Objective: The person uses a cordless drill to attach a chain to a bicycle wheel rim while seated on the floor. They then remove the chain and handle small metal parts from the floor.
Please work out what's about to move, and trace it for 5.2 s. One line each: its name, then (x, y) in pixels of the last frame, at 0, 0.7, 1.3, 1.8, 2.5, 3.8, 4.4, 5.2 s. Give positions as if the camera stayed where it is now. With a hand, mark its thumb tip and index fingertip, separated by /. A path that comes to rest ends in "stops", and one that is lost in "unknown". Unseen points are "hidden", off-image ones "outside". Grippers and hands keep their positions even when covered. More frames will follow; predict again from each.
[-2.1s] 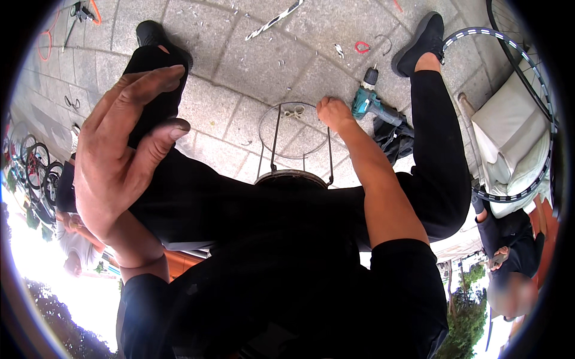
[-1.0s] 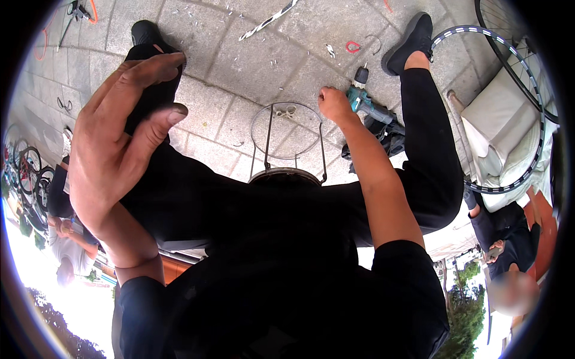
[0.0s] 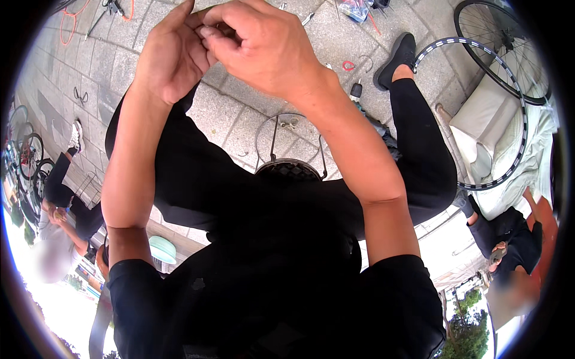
handful of small silver spoke nipples: hidden hidden hidden (176, 50) hidden hidden hidden (253, 84)
left hand: (192, 1)/(226, 11) (118, 25)/(128, 36) (118, 36)/(134, 39) (162, 17)/(182, 25) outside outside (144, 27)/(148, 38) (253, 70)/(260, 80)
right hand: (222, 29)/(227, 15) (291, 107)/(294, 102) (291, 105)/(296, 102) (272, 56)/(278, 58) (298, 346)/(288, 338) (247, 346)/(239, 339) (319, 76)/(322, 70) (270, 85)/(275, 79)

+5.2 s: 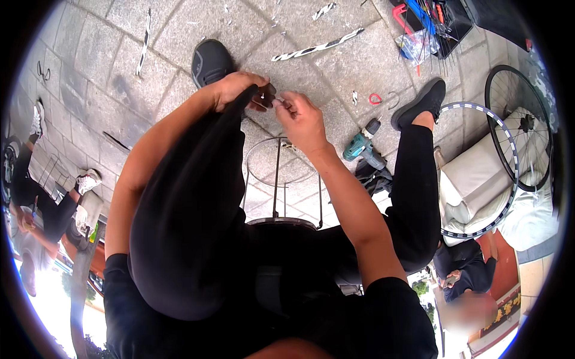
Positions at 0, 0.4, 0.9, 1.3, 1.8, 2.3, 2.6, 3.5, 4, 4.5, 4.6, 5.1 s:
long black-and-white striped strip: (319, 48) (319, 48) (319, 48) (319, 48) (319, 48) (319, 48) (319, 48) (319, 48) (322, 50) (324, 49) (322, 46) (326, 31)
handful of small silver spoke nipples: (263, 96) (258, 90) stops
right hand: (286, 104)/(292, 97) (298, 96)/(307, 93) (300, 102)/(306, 95) (296, 101)/(303, 93) (320, 72)/(326, 77) (323, 78)/(330, 81) (320, 84)/(325, 86) (299, 74)/(307, 70) (309, 63)/(310, 50) (319, 16)/(335, 10) (319, 16)/(336, 9) (326, 19)/(336, 16)

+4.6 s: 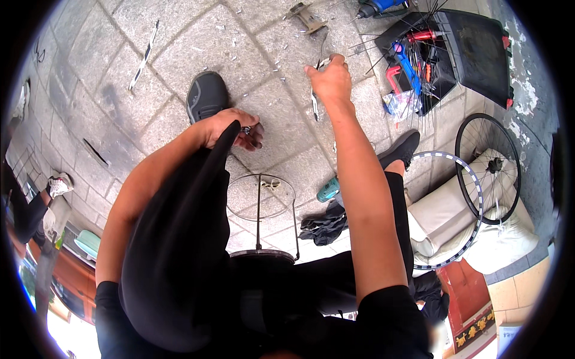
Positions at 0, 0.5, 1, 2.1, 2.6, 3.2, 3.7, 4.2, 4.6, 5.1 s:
long black-and-white striped strip: (314, 95) (320, 80) (319, 95) hidden hidden hidden hidden hidden hidden hidden
right hand: (316, 64)/(333, 59) (322, 68)/(331, 66) (316, 63)/(328, 66) (326, 73)/(330, 78) (322, 79)/(326, 77) (278, 101)/(285, 97) (269, 107)/(275, 100) (283, 92)/(288, 90) (278, 97)/(286, 96) (279, 102)/(287, 101)

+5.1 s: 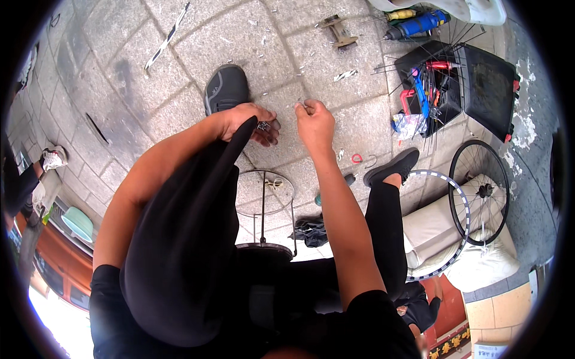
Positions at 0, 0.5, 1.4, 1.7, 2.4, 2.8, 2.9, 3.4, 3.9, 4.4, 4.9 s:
handful of small silver spoke nipples: (263, 127) (263, 126) (262, 140) (259, 143) (253, 117) (258, 117) stops
left hand: (276, 115)/(277, 128) (275, 114)/(277, 128) (274, 133)/(272, 143) (274, 135)/(272, 146) (258, 101)/(262, 116) (262, 101)/(268, 113) (263, 104)/(269, 116) (264, 105)/(269, 119) (264, 106)/(270, 118) (264, 104)/(271, 112) (266, 106)/(271, 118)
right hand: (296, 106)/(303, 106) (290, 105)/(299, 106) (263, 96)/(275, 95) (285, 107)/(291, 108) (262, 124)/(270, 120) (274, 115)/(280, 113) (287, 99)/(293, 95) (303, 74)/(309, 70) (293, 90)/(301, 88) (271, 124)/(274, 119) (285, 80)/(292, 77)

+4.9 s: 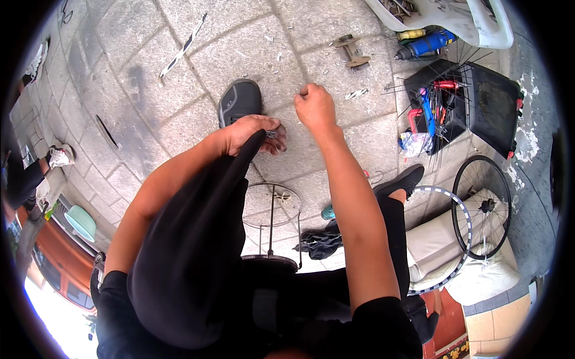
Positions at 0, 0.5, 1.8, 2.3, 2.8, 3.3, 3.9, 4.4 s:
metal bicycle wheel hub: (350, 51) (350, 51) (350, 51) (349, 53) (389, 108) (400, 107) stops
right hand: (298, 95)/(304, 93) (293, 122)/(301, 117) (275, 134)/(282, 134) (345, 61)/(356, 62) (354, 90)/(360, 85) (333, 74)/(339, 76) (333, 66)/(338, 64) (335, 71)/(345, 68)

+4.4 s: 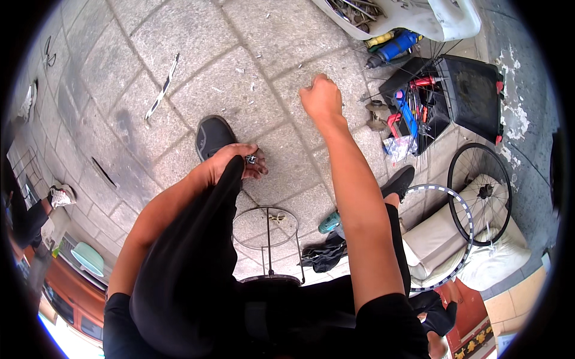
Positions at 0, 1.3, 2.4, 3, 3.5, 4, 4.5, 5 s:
right hand: (309, 90)/(318, 85) (272, 136)/(278, 134) (329, 68)/(333, 65) (261, 155)/(267, 150) (297, 69)/(305, 68) (292, 92)/(296, 86) (279, 90)/(286, 85) (287, 81)/(295, 76)

